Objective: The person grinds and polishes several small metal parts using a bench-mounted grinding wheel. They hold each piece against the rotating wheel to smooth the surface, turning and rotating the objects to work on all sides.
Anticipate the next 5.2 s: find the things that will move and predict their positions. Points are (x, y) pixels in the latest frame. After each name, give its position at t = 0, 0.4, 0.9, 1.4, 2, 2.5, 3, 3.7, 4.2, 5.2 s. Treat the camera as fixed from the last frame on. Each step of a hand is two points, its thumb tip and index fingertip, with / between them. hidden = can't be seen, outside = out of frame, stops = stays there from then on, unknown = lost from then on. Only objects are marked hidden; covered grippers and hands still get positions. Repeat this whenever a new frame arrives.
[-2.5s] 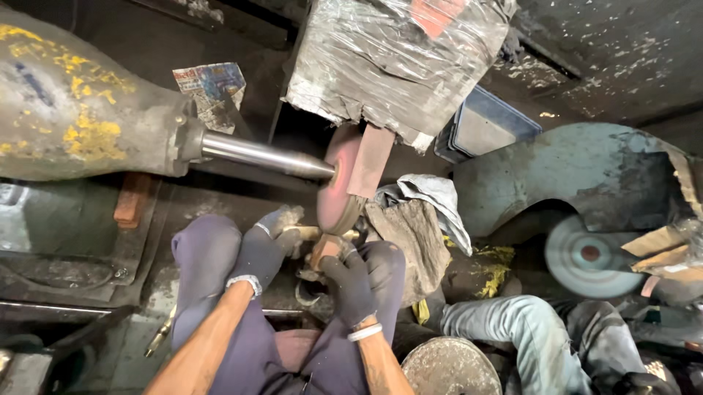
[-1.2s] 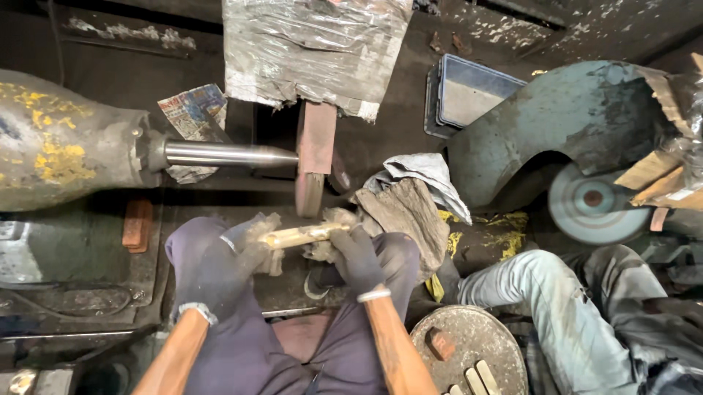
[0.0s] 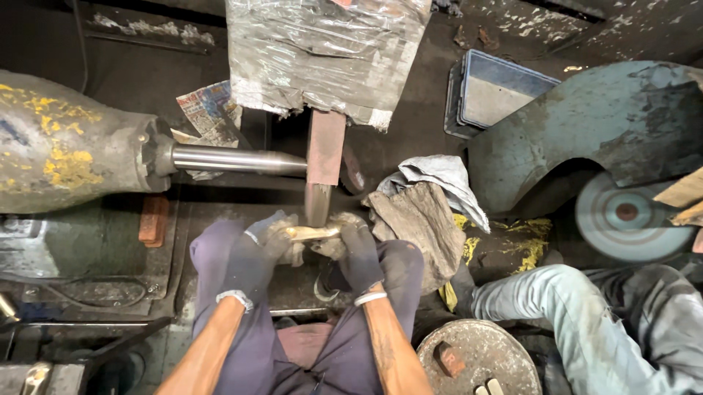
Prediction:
brass door handle: (312, 233) (310, 230) (316, 230) (318, 228) (313, 233) (340, 278) (358, 322) (333, 240) stops
left hand: (285, 237)/(283, 218) (285, 236)/(286, 217) (291, 232)/(289, 221) (294, 231)/(288, 214) (290, 237)/(285, 221) (287, 275)/(299, 255) (307, 300)/(324, 272) (299, 229)/(311, 228) (298, 224)/(311, 223) (298, 217)/(309, 225)
right hand: (336, 244)/(337, 229) (335, 240)/(338, 223) (339, 237)/(336, 223) (352, 219)/(344, 217) (338, 238)/(335, 221) (375, 298)/(381, 267) (385, 365)/(397, 316) (362, 245)/(359, 232) (357, 233)/(354, 224) (358, 228)/(346, 230)

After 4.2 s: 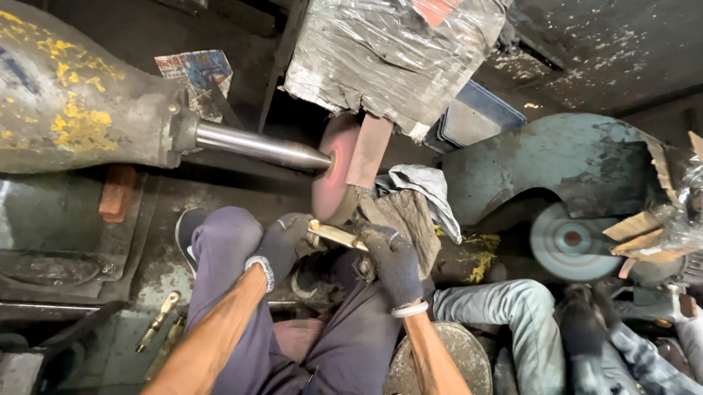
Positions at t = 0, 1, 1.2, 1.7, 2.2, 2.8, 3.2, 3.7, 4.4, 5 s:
brass door handle: (337, 236) (339, 237) (340, 236) (329, 225) (348, 348) (401, 337) (336, 270) (316, 237) (303, 222) (319, 243)
reddish-brown polishing compound block: (429, 359) (429, 359) (429, 359) (429, 359) (429, 359) (429, 359) (431, 354) (398, 314) (310, 238) (431, 315)
left hand: (305, 220)/(315, 221) (306, 214)/(316, 223) (306, 213)/(315, 222) (302, 231)/(296, 221) (364, 287)/(376, 276) (335, 321)/(346, 310) (304, 268)/(308, 255) (284, 231)/(289, 215) (275, 213)/(283, 202) (279, 227)/(292, 219)
right hand: (371, 237)/(366, 227) (374, 232)/(358, 232) (367, 235)/(355, 228) (355, 217)/(349, 221) (360, 394)/(325, 359) (367, 359)/(370, 334) (422, 356)/(435, 336) (409, 335)/(407, 304) (316, 240)/(301, 238) (424, 321)/(425, 310)

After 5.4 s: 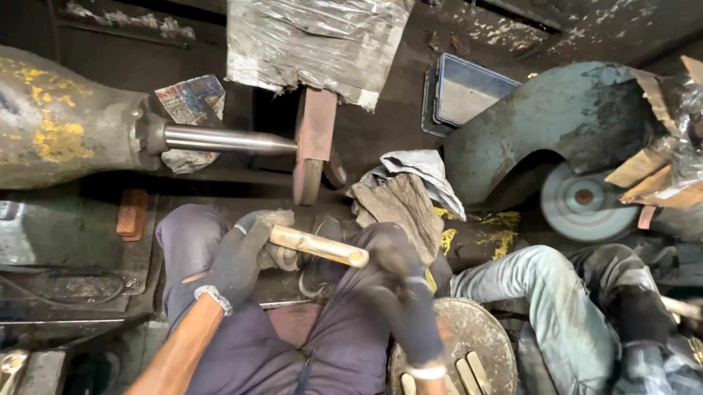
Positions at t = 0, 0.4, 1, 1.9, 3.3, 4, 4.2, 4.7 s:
brass door handle: (316, 246) (312, 224) (297, 213) (294, 212) (299, 209) (285, 258) (283, 254) (284, 216)
left hand: (266, 221)/(288, 220) (265, 207)/(283, 209) (255, 196)/(273, 201) (255, 192)/(272, 199) (262, 188)/(274, 202) (233, 263)/(247, 231) (239, 266)/(246, 233) (249, 217)/(249, 196)
right hand: (382, 287)/(389, 263) (340, 239)/(346, 219) (326, 225)/(326, 211) (325, 226)/(321, 220) (333, 226)/(329, 219) (334, 272)/(336, 237) (328, 260)/(326, 232) (311, 222)/(302, 215)

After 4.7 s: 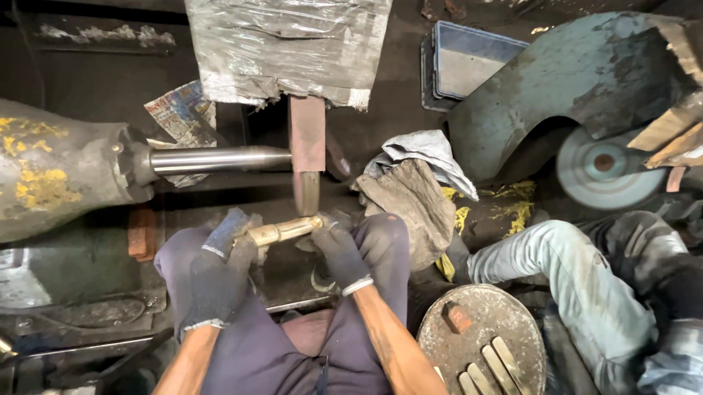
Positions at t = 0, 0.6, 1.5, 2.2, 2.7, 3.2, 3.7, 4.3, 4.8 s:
brass door handle: (286, 230) (290, 222) (284, 224) (283, 225) (279, 226) (296, 221) (350, 318) (323, 288) (321, 245)
left hand: (248, 241)/(246, 217) (255, 229)/(254, 209) (251, 225)/(252, 216) (247, 227)/(245, 227) (246, 219)/(241, 218) (261, 215)/(266, 229) (262, 331)/(274, 303) (300, 245)/(318, 239) (297, 226)/(308, 225)
right hand: (316, 231)/(305, 224) (319, 225)/(310, 216) (314, 223)/(303, 223) (314, 219)/(302, 226) (313, 224)/(304, 232) (327, 228)/(319, 227) (345, 374)/(331, 334) (315, 327)/(308, 285) (313, 267)/(311, 267)

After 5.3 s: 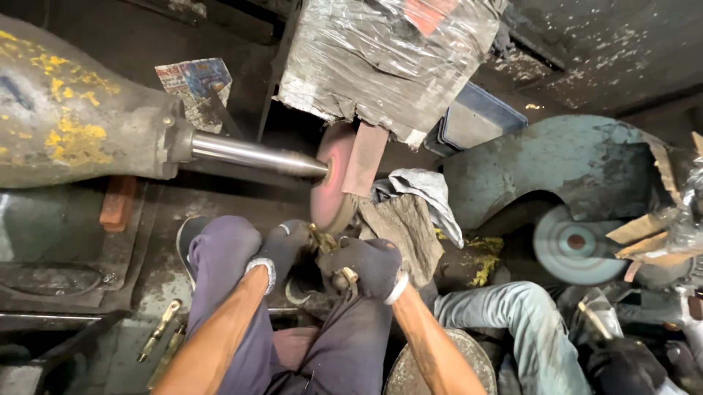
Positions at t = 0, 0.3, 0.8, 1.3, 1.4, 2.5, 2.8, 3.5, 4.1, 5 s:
brass door handle: (331, 250) (316, 254) (341, 349) (321, 278) (322, 267) (317, 249) (336, 343) (354, 361) (329, 261) (330, 251)
left hand: (304, 232)/(313, 231) (306, 236)/(318, 238) (334, 291)/(351, 277) (315, 240)/(324, 243) (312, 234)/(320, 239) (302, 229)/(310, 224) (324, 288)/(341, 278) (340, 300)/(357, 294) (309, 231)/(319, 239) (307, 228)/(314, 227)
right hand: (338, 270)/(329, 262) (313, 297)/(300, 277) outside/(315, 351) (324, 287)/(309, 278) (325, 273)/(311, 267) (328, 248)/(309, 245) outside/(304, 361) outside/(324, 366) (337, 262)/(323, 257) (313, 252)/(320, 239)

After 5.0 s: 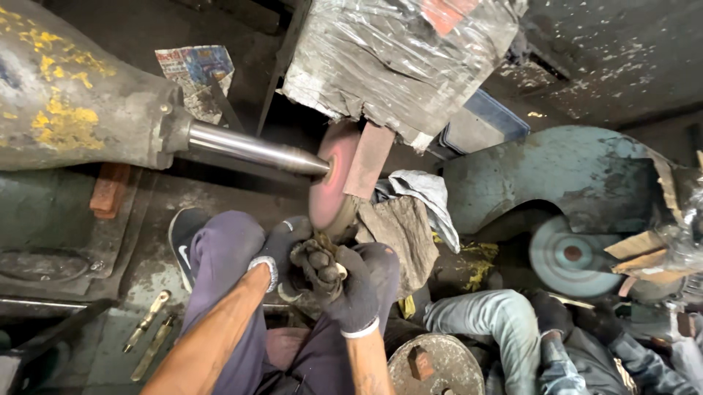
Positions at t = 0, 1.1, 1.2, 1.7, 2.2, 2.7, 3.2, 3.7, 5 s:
brass door handle: (331, 255) (352, 371) (358, 344) (325, 247) (344, 244) (328, 237) (312, 232) (324, 233) (338, 237)
left hand: (308, 229)/(314, 228) (332, 318)/(347, 306) (316, 313)/(331, 294) (277, 238)/(287, 241) (303, 231)/(309, 237) (292, 223)/(301, 234) (278, 218)/(282, 230) (291, 216)/(292, 229) (304, 221)/(304, 228)
right hand: (314, 258)/(323, 245) outside/(345, 372) outside/(369, 341) (352, 263)/(352, 244) (368, 259)/(364, 247) (358, 249)/(357, 238) (347, 248)/(346, 232) (359, 236)/(357, 230) (373, 235)/(366, 231)

